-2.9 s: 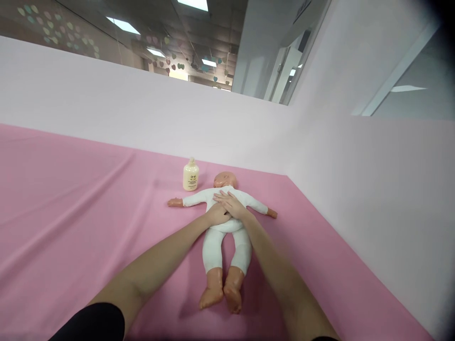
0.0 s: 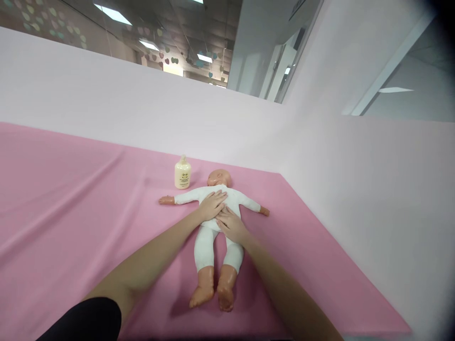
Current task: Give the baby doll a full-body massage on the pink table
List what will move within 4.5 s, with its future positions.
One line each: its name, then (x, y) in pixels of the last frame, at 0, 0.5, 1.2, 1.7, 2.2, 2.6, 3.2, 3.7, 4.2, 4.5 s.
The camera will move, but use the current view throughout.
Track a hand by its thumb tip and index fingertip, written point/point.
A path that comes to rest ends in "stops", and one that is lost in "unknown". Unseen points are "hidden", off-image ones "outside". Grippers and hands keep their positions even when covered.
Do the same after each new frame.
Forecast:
left hand: (224, 203)/(229, 197) (223, 213)/(222, 199) (228, 220)/(234, 218) (221, 203)/(226, 199) (228, 213)/(234, 201) (219, 202)/(220, 192) (198, 193)/(194, 192) (215, 201)/(211, 190) (216, 205)/(218, 193) (217, 204)/(218, 194)
right hand: (218, 220)/(209, 215) (225, 214)/(221, 213) (218, 200)/(213, 192) (224, 203)/(230, 193) (222, 213)/(215, 205) (230, 199)/(235, 191) (247, 200)/(252, 196) (222, 200)/(227, 191) (218, 205)/(220, 194) (219, 204)/(219, 197)

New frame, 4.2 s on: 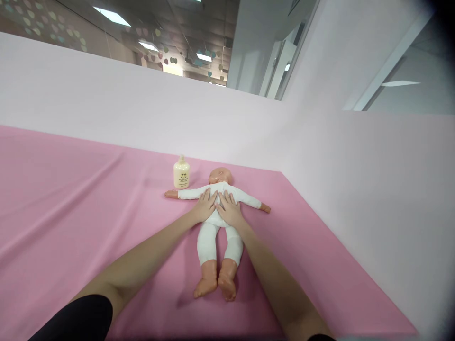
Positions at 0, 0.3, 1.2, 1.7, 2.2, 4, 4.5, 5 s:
left hand: (215, 204)/(217, 193) (215, 204)/(216, 193) (216, 199)/(218, 190) (201, 195)/(197, 193) (188, 192)/(185, 195) (222, 222)/(222, 218) (218, 217)/(218, 213) (217, 213)/(217, 215)
right hand: (216, 204)/(219, 193) (217, 204)/(217, 196) (227, 198)/(228, 190) (242, 200)/(243, 196) (245, 200)/(245, 198) (222, 221)/(220, 220) (222, 220)/(221, 215) (229, 214)/(225, 211)

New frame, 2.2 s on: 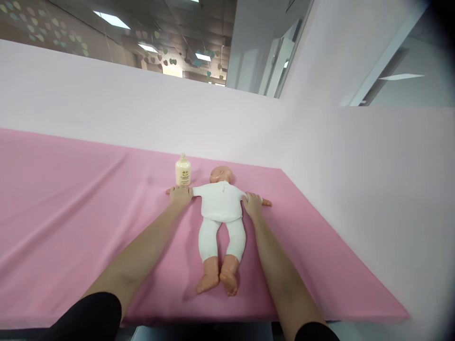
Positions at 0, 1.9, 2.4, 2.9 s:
left hand: (190, 189)/(187, 192) (223, 216)/(223, 213) (219, 212)/(220, 208) (218, 208)/(219, 210)
right hand: (245, 196)/(246, 194) (223, 215)/(221, 214) (223, 214)/(222, 210) (230, 209)/(226, 206)

